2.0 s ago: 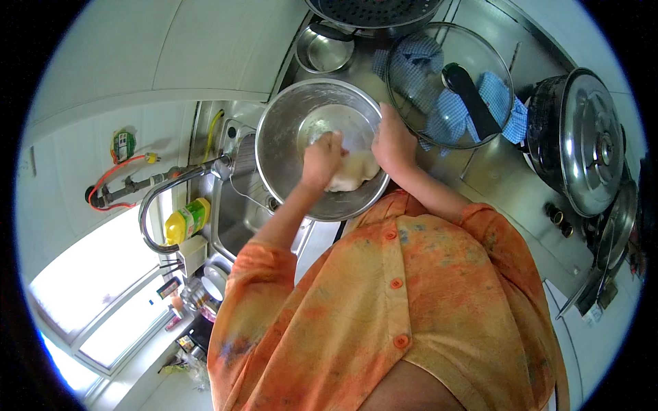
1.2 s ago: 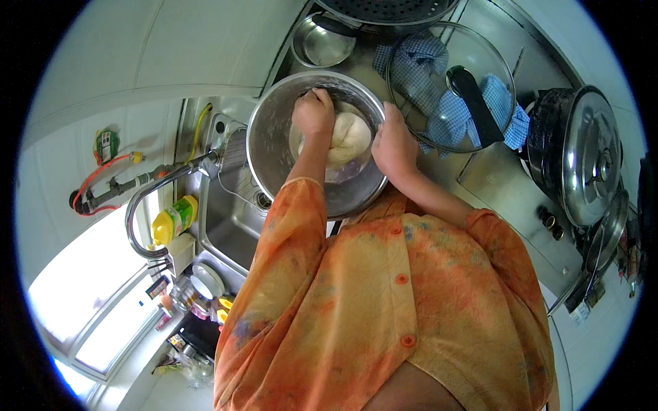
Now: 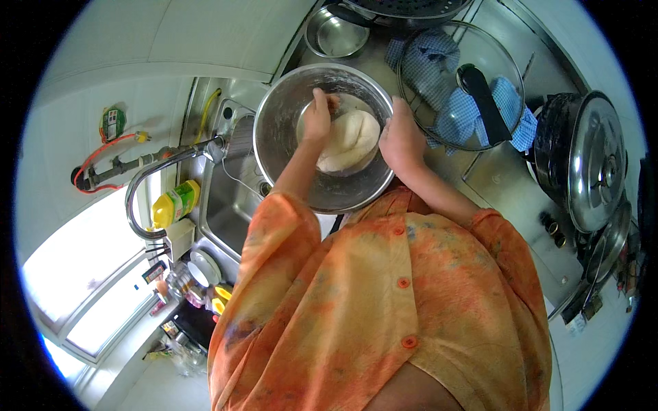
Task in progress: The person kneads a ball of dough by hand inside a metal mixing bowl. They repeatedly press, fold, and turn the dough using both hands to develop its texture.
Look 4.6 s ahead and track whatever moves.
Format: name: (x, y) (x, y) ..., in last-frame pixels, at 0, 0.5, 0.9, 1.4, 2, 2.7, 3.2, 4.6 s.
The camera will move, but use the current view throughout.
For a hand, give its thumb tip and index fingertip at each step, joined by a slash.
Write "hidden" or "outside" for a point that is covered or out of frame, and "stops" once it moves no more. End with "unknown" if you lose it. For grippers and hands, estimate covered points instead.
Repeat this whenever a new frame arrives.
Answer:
ball of white dough: (349, 141) (344, 136) (344, 143) (353, 143) (342, 135) (363, 147) (345, 142) (367, 148)
large metal mixing bowl: (326, 139) (327, 144) (323, 144) (325, 142) (319, 138) (323, 143) (319, 144) (337, 159)
left hand: (332, 94)/(337, 103) (349, 119)/(326, 106) (325, 118)/(304, 114) (329, 106)/(322, 110) (322, 93)/(321, 105) (352, 119)/(347, 117) (329, 99)/(328, 112) (371, 142)/(335, 128)
right hand: (390, 120)/(396, 97) (384, 123)/(389, 98) (387, 122)/(390, 99) (386, 124)/(389, 102) (381, 122)/(386, 101) (385, 126)/(387, 103) (378, 123)/(381, 101) (378, 109)/(372, 86)

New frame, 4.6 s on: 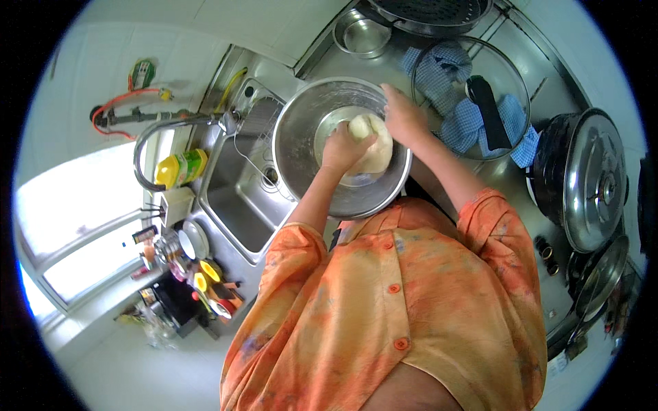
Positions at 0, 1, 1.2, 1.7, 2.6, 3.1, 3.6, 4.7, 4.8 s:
ball of white dough: (373, 145) (346, 154) (354, 143) (376, 159) (372, 140) (367, 170) (360, 136) stops
large metal mixing bowl: (342, 148) (365, 141) (363, 142) (357, 147) (355, 130) (356, 131) (350, 122) stops
left hand: (378, 139)/(346, 123) (311, 145)/(303, 138) (311, 144)/(305, 137) (311, 148)/(306, 140) (304, 134)/(295, 124) (307, 136)/(298, 127) (303, 128)/(294, 117) stops
right hand: (388, 107)/(386, 86) (335, 144)/(338, 116) (340, 136)/(350, 106) (358, 146)/(362, 118) (347, 117)/(355, 106) (351, 160)/(345, 152) (327, 109)/(337, 104) (322, 107)/(337, 106) (327, 113)/(341, 111)

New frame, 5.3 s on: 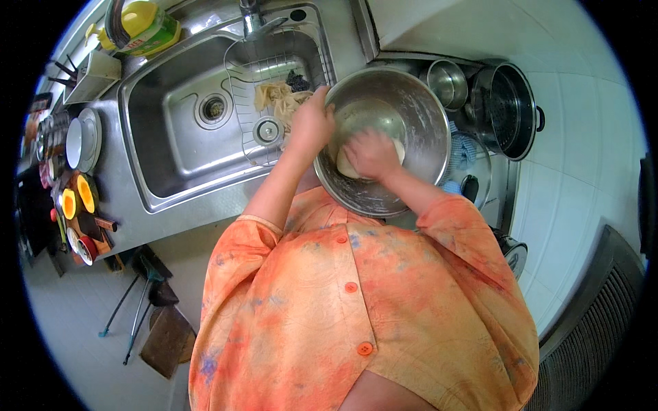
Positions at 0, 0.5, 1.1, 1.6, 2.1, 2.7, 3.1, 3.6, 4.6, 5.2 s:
ball of white dough: (355, 164) (362, 147) (384, 154) (341, 156) (350, 158) (355, 152) (363, 137) (358, 142) (362, 152) (368, 172)
right hand: (347, 147)/(351, 142) (359, 109)/(364, 111) (334, 151)/(342, 146) (337, 160)/(346, 144) (327, 134)/(337, 121) (359, 167)/(373, 131) (373, 153)/(398, 130) (358, 129)/(382, 104) (356, 112)/(365, 109) (371, 142)/(378, 133)

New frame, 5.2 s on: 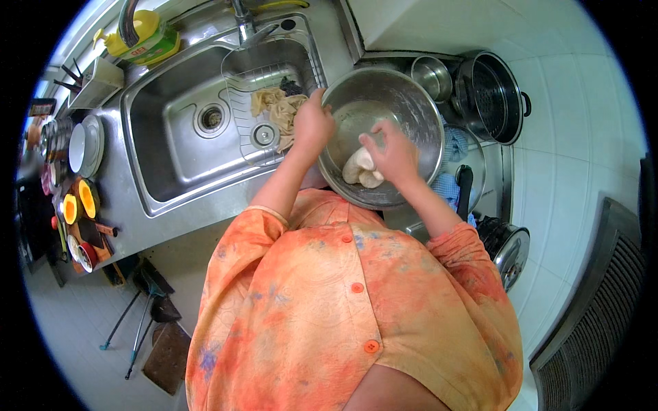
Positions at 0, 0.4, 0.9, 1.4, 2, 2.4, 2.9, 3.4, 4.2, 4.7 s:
ball of white dough: (362, 167) (349, 167) (358, 148) (350, 171) (358, 147) (351, 176) (354, 150) (366, 161) (349, 154) (356, 151)
right hand: (362, 138)/(370, 129) (342, 160)/(345, 152) (347, 100)/(355, 103) (345, 169)/(349, 158) (354, 98)/(363, 106) (345, 178)/(349, 162) (340, 108)/(344, 109) (362, 170)/(367, 136) (348, 130)/(351, 121) (352, 112)/(354, 112)

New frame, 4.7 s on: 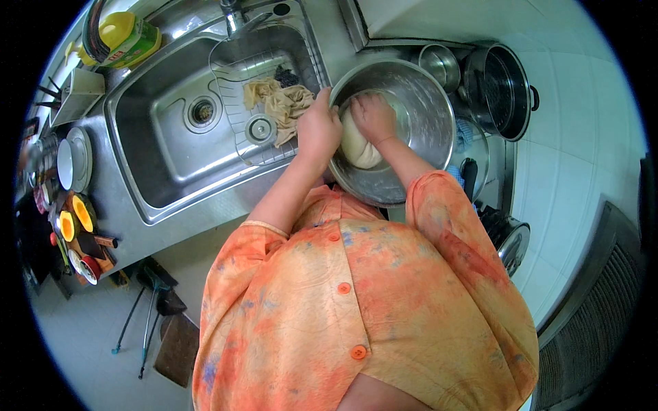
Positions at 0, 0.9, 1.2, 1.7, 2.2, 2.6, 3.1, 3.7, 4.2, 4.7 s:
ball of white dough: (359, 143) (356, 150) (355, 153) (362, 160) (357, 151) (362, 145) (372, 156) (359, 166) (368, 152) (367, 135)
right hand: (353, 102)/(356, 101) (343, 149)/(344, 139) (342, 108)/(347, 114) (354, 121)/(357, 120) (340, 114)/(346, 114) (350, 104)/(358, 110) (338, 141)/(345, 140) (346, 146)/(355, 142) (335, 124)/(342, 125) (384, 124)/(401, 116)

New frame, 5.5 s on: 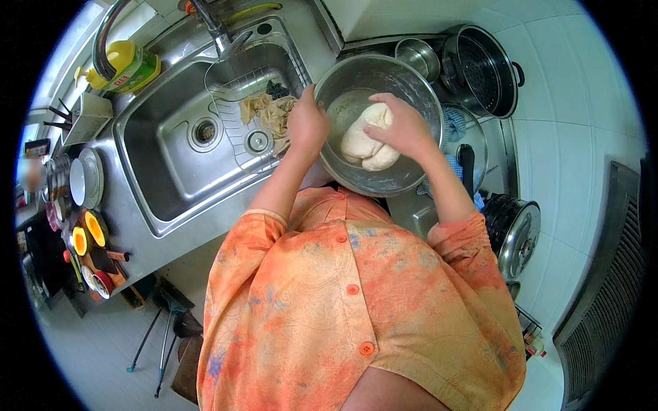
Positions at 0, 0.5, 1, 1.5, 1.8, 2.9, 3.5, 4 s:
ball of white dough: (370, 138) (353, 146) (357, 136) (349, 159) (361, 146) (359, 147) (352, 165) (355, 140)
right hand: (365, 129)/(374, 102) (340, 112)/(351, 103) (341, 94)/(352, 92) (350, 158)/(344, 147) (343, 113)/(351, 113) (337, 113)/(347, 116) (353, 151)/(359, 144) (339, 94)/(348, 100)

